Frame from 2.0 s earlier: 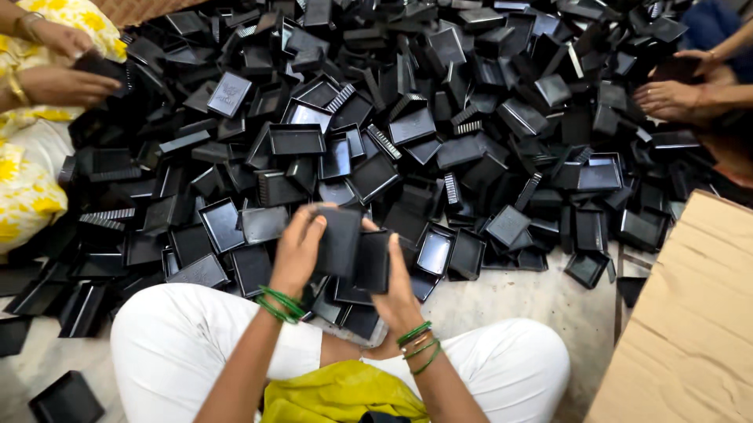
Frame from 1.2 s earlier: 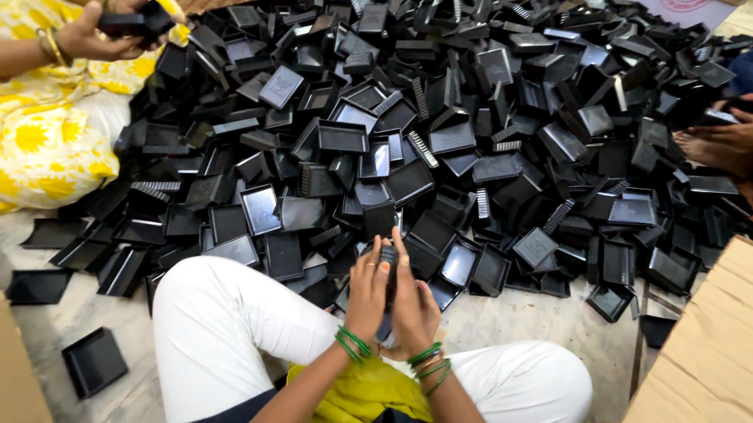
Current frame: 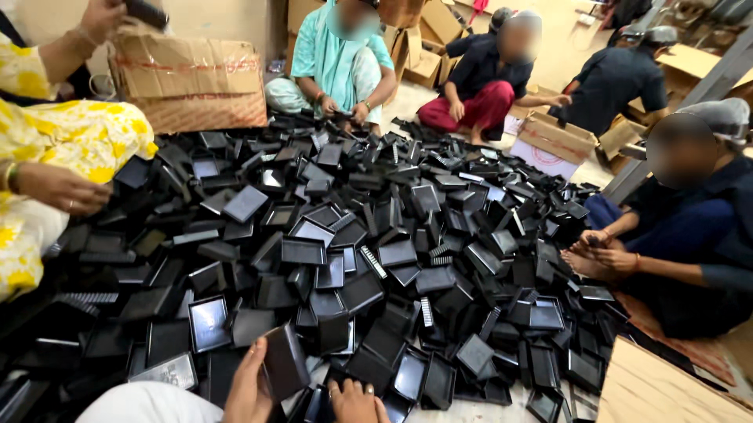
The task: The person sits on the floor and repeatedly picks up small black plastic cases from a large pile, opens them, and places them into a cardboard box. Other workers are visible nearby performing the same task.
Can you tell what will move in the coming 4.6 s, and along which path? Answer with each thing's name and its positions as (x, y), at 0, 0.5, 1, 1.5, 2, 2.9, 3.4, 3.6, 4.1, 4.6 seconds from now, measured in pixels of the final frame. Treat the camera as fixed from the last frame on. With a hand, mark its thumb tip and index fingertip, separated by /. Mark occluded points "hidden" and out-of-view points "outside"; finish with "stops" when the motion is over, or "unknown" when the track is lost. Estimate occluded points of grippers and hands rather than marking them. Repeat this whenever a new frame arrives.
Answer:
black plastic case lid: (284, 360) (313, 388) (313, 391) (322, 373) (520, 372) hidden hidden hidden hidden hidden
black plastic case base: (333, 394) (337, 388) (323, 395) (323, 382) (521, 380) hidden hidden hidden hidden hidden
black plastic case lid: hidden hidden hidden hidden (305, 420) (285, 378) (324, 411) (318, 400) (315, 401) (375, 384)
black plastic case base: hidden hidden hidden hidden (339, 386) (339, 386) (335, 413) (331, 402) (319, 405) (379, 388)
left hand: (260, 342)/(275, 335) (318, 359)/(328, 353) (319, 373)/(311, 349) (310, 371)/(303, 350) (296, 358)/(302, 341) (277, 352)/(287, 362) (329, 378)/(325, 360) (313, 373)/(311, 355) (311, 385)/(310, 366) (362, 372)/(365, 374)
right hand: (344, 407)/(337, 373) (344, 367)/(352, 344) (351, 380)/(354, 360) (336, 370)/(334, 363) (508, 368)/(489, 354) (318, 338)/(352, 302) (358, 388)/(346, 371) (345, 382)/(340, 360) (326, 380)/(330, 353) (412, 353)/(396, 362)

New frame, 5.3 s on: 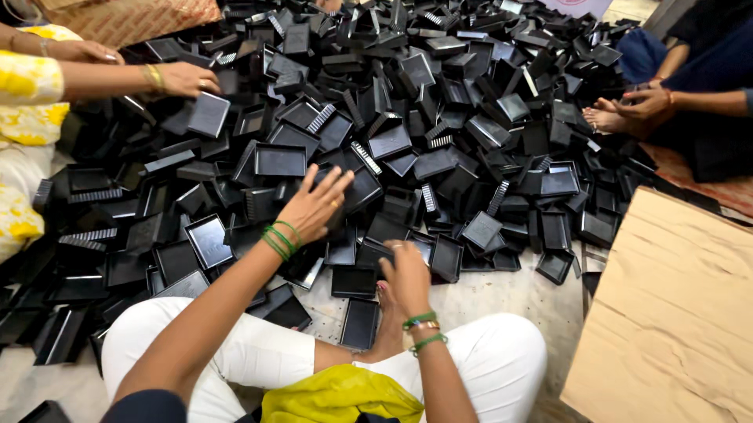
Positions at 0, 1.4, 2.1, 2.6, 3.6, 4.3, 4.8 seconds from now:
black plastic case lid: (376, 256) (350, 285) (347, 267) hidden hidden hidden hidden
black plastic case lid: (353, 282) (353, 282) (353, 282) (346, 293) (327, 279) (324, 277) (333, 277)
left hand: (321, 231)/(338, 196) (342, 278)/(334, 253) (335, 270)/(337, 262) (346, 289)/(345, 287) (323, 247)/(341, 238) (322, 251)/(340, 252) (334, 264)/(339, 254)
right hand: (385, 261)/(391, 247) (354, 280)/(351, 264) (356, 261)/(351, 256) (473, 232)/(459, 229) (361, 255)/(353, 250) (351, 262)/(351, 251) (354, 255)/(351, 240)

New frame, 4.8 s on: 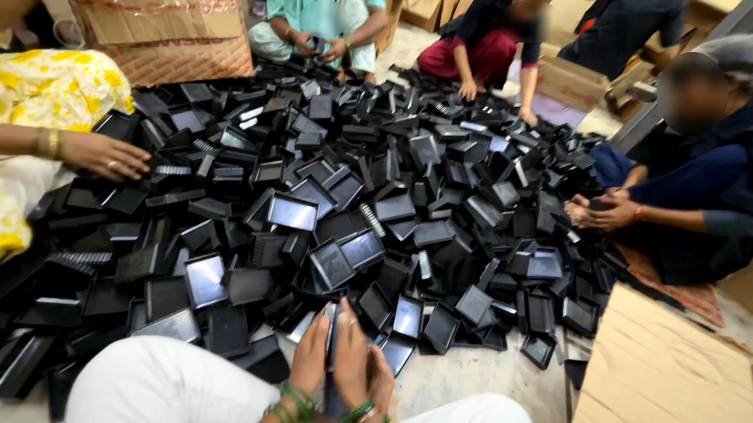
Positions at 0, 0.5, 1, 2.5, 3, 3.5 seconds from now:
black plastic case lid: hidden hidden hidden (358, 251) (346, 297) (329, 315)
black plastic case base: hidden hidden hidden (394, 285) (390, 284) (355, 330)
left hand: (323, 320)/(328, 310) (325, 323)/(325, 307) (327, 325)/(323, 320) (360, 273)/(358, 254) (340, 311)/(334, 308) (308, 312)/(312, 302)
right hand: (347, 313)/(344, 297) (347, 317)/(339, 300) (353, 307)/(355, 298) (400, 301)/(411, 293) (396, 288)/(408, 276) (374, 308)/(348, 291)

